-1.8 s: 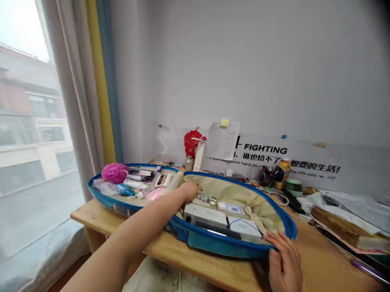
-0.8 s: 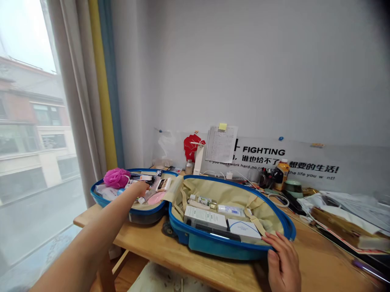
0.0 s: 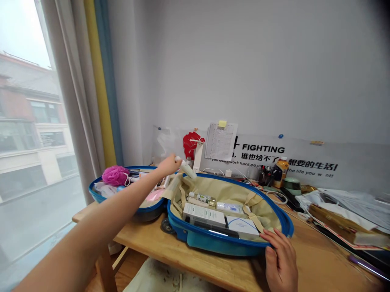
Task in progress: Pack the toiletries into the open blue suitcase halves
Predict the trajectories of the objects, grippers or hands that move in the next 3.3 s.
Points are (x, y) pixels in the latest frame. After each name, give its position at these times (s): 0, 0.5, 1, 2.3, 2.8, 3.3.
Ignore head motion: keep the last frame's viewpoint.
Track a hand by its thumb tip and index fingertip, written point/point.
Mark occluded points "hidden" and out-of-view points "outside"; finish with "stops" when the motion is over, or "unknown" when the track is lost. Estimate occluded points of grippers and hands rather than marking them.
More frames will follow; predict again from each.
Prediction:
white lotion bottle: (186, 169) (204, 189) (207, 193) stops
pack of cotton swabs: (163, 182) (163, 182) (163, 182) hidden (169, 171) (225, 197)
left hand: (181, 160)/(176, 159) (198, 183)/(195, 181) (200, 193)/(199, 188) unknown

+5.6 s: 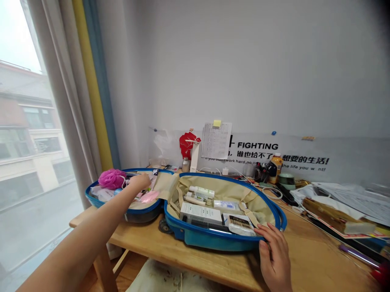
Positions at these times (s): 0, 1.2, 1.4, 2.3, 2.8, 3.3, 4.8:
small white tube with pink label: (142, 177) (142, 177) (142, 177) (145, 177) (185, 165) (202, 186) (200, 186)

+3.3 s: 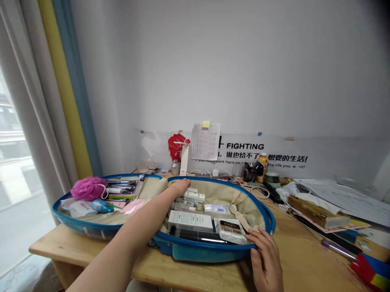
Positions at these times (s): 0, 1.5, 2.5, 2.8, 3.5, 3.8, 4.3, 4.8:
green packaged toothbrush: (122, 197) (124, 197) (191, 205) (186, 207) stops
thin pink toothbrush: hidden hidden hidden hidden (121, 200) (124, 195) (168, 172) (192, 196)
left hand: (190, 191)/(190, 186) (134, 189)/(132, 185) (189, 202)/(190, 197) (175, 180)/(177, 179) (122, 207)/(123, 201) (125, 198)/(122, 196) (166, 176)/(171, 173) (192, 201)/(193, 195)

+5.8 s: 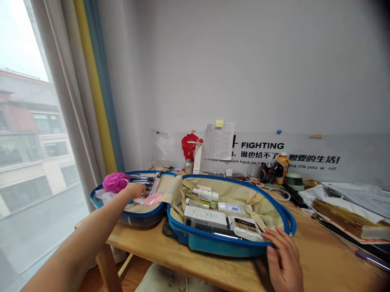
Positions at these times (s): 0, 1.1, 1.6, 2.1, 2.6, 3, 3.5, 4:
lime green toothbrush: hidden hidden hidden (154, 169) (198, 175) (206, 195) (201, 196) (201, 196)
left hand: (145, 195)/(144, 192) (141, 198)/(140, 194) (147, 197)/(146, 192) (154, 178)/(152, 174) (190, 179)/(189, 175) (201, 196)/(200, 192) (197, 184)/(198, 180) (169, 193)/(163, 193)

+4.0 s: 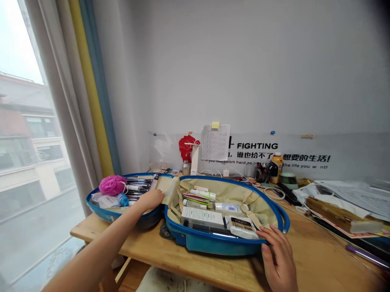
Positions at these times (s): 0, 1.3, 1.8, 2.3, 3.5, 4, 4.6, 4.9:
pink round hand mirror: (157, 197) (248, 215) (236, 205) (231, 207) (240, 210) stops
thin dark makeup pencil: hidden hidden hidden hidden hidden (146, 196) (151, 180) (190, 188)
left hand: (166, 195)/(161, 194) (231, 219)/(238, 215) (231, 210)/(231, 202) (229, 217)/(227, 213) unknown

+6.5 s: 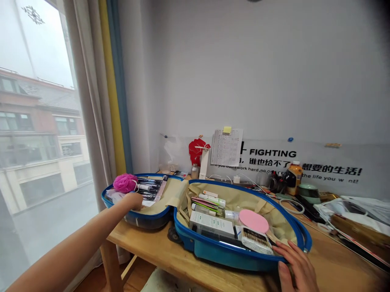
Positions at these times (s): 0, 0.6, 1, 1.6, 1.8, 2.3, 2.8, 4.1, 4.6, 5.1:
small cosmetic stick: hidden (142, 202) (153, 189) (207, 209) (205, 207) (204, 203) (202, 207) hidden hidden hidden
blue spray bottle: (134, 198) (134, 198) (134, 198) (134, 198) (134, 198) (134, 198) (134, 198) (140, 193) (215, 188) (241, 203)
left hand: (145, 206)/(144, 202) (145, 208)/(144, 203) (156, 193)/(153, 190) (205, 213)/(205, 210) (204, 212)/(202, 209) (204, 210)/(203, 204) (203, 211)/(200, 209) (140, 195)/(140, 189) (213, 194)/(211, 184) (238, 206)/(234, 199)

